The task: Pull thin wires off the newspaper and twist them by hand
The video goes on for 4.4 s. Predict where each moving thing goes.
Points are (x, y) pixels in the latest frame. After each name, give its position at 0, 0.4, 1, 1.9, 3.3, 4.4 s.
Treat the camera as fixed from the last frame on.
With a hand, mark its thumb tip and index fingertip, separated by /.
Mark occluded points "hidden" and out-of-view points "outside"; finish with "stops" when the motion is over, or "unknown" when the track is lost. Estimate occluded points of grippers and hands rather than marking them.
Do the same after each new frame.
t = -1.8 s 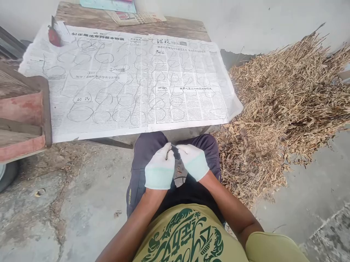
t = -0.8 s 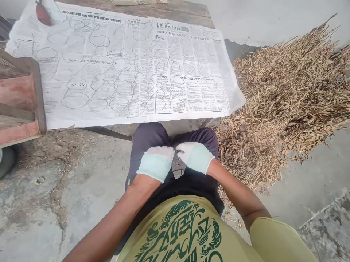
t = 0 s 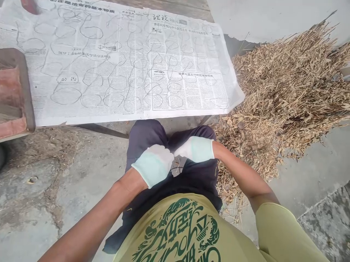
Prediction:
thin wire loop: (177, 164) (176, 164) (175, 167) (175, 152) (169, 145) (168, 145)
left hand: (168, 164)/(166, 167) (163, 163)/(163, 167) (161, 171)/(162, 173) (171, 155)/(166, 165) unknown
right hand: (186, 155)/(183, 156) (194, 147)/(194, 150) (191, 156)/(191, 158) (170, 152)/(168, 151) (170, 147)/(173, 157) (173, 141)/(171, 146)

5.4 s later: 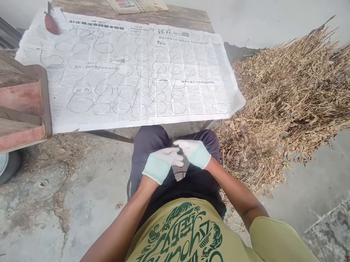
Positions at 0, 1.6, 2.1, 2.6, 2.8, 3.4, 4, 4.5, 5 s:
thin wire loop: (176, 151) (181, 154) (173, 147) (174, 149) (174, 148) (176, 145) (178, 149) (181, 154) (184, 176)
left hand: (180, 150)/(179, 150) (178, 154)/(177, 162) unknown
right hand: (180, 145)/(173, 145) (193, 134)/(187, 140) (181, 148)/(178, 151) (180, 152)/(179, 156) (179, 149)/(176, 151) (184, 145)/(180, 148) (185, 146)/(181, 150) (189, 141)/(186, 142) (183, 150)/(180, 154)

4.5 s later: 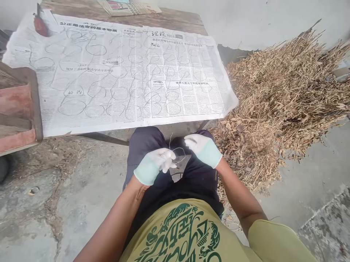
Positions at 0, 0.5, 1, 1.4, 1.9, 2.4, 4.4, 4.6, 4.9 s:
thin wire loop: (177, 154) (180, 175) (177, 158) (177, 155) (182, 163) (175, 154) (189, 99) stops
left hand: (174, 151)/(175, 159) (184, 165)/(176, 181) (177, 155)/(174, 163) (175, 154)/(174, 162) (178, 160)/(175, 170) (172, 150)/(173, 158) (164, 155)/(167, 155) stops
right hand: (185, 141)/(181, 142) (178, 150)/(176, 155) (180, 145)/(178, 149) (184, 151)/(186, 157) (177, 142)/(174, 143) (180, 146)/(178, 150) unknown

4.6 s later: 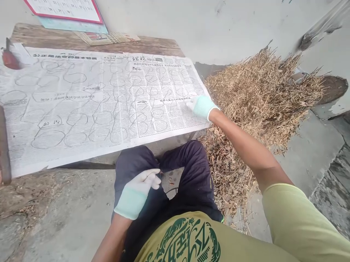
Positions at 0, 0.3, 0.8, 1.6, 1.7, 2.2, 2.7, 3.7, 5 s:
thin wire loop: hidden (197, 111) (195, 119) (182, 151) (177, 156) (172, 159) (174, 171) (165, 177) (158, 173)
left hand: (154, 172)/(158, 171) (156, 172)/(158, 171) (159, 171)/(161, 171) (157, 158)/(163, 156) (158, 154)/(166, 152) (169, 160)/(170, 152) (163, 168)/(167, 169) unknown
right hand: (189, 106)/(190, 110) (202, 111)/(206, 117) (200, 123)/(198, 125) (192, 139)/(192, 145) (187, 146)/(187, 151) (181, 163)/(183, 166) (180, 157)/(178, 163) (173, 178)/(170, 181) (172, 173)/(171, 174)

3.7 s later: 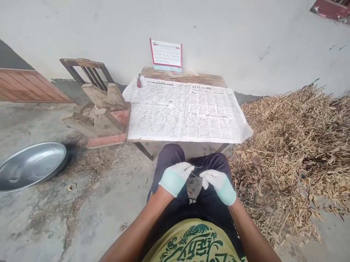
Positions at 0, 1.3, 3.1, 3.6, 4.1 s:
thin wire loop: (197, 173) (200, 163) (197, 113) (206, 107) (203, 110)
right hand: (204, 176)/(200, 178) (210, 166)/(206, 169) (210, 114)/(204, 113) (210, 107)/(205, 105) (207, 109)/(201, 108)

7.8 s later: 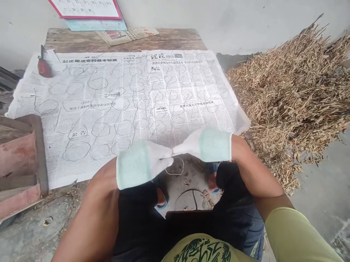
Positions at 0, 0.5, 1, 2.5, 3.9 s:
thin wire loop: hidden (177, 180) (175, 155) (174, 138) (184, 157)

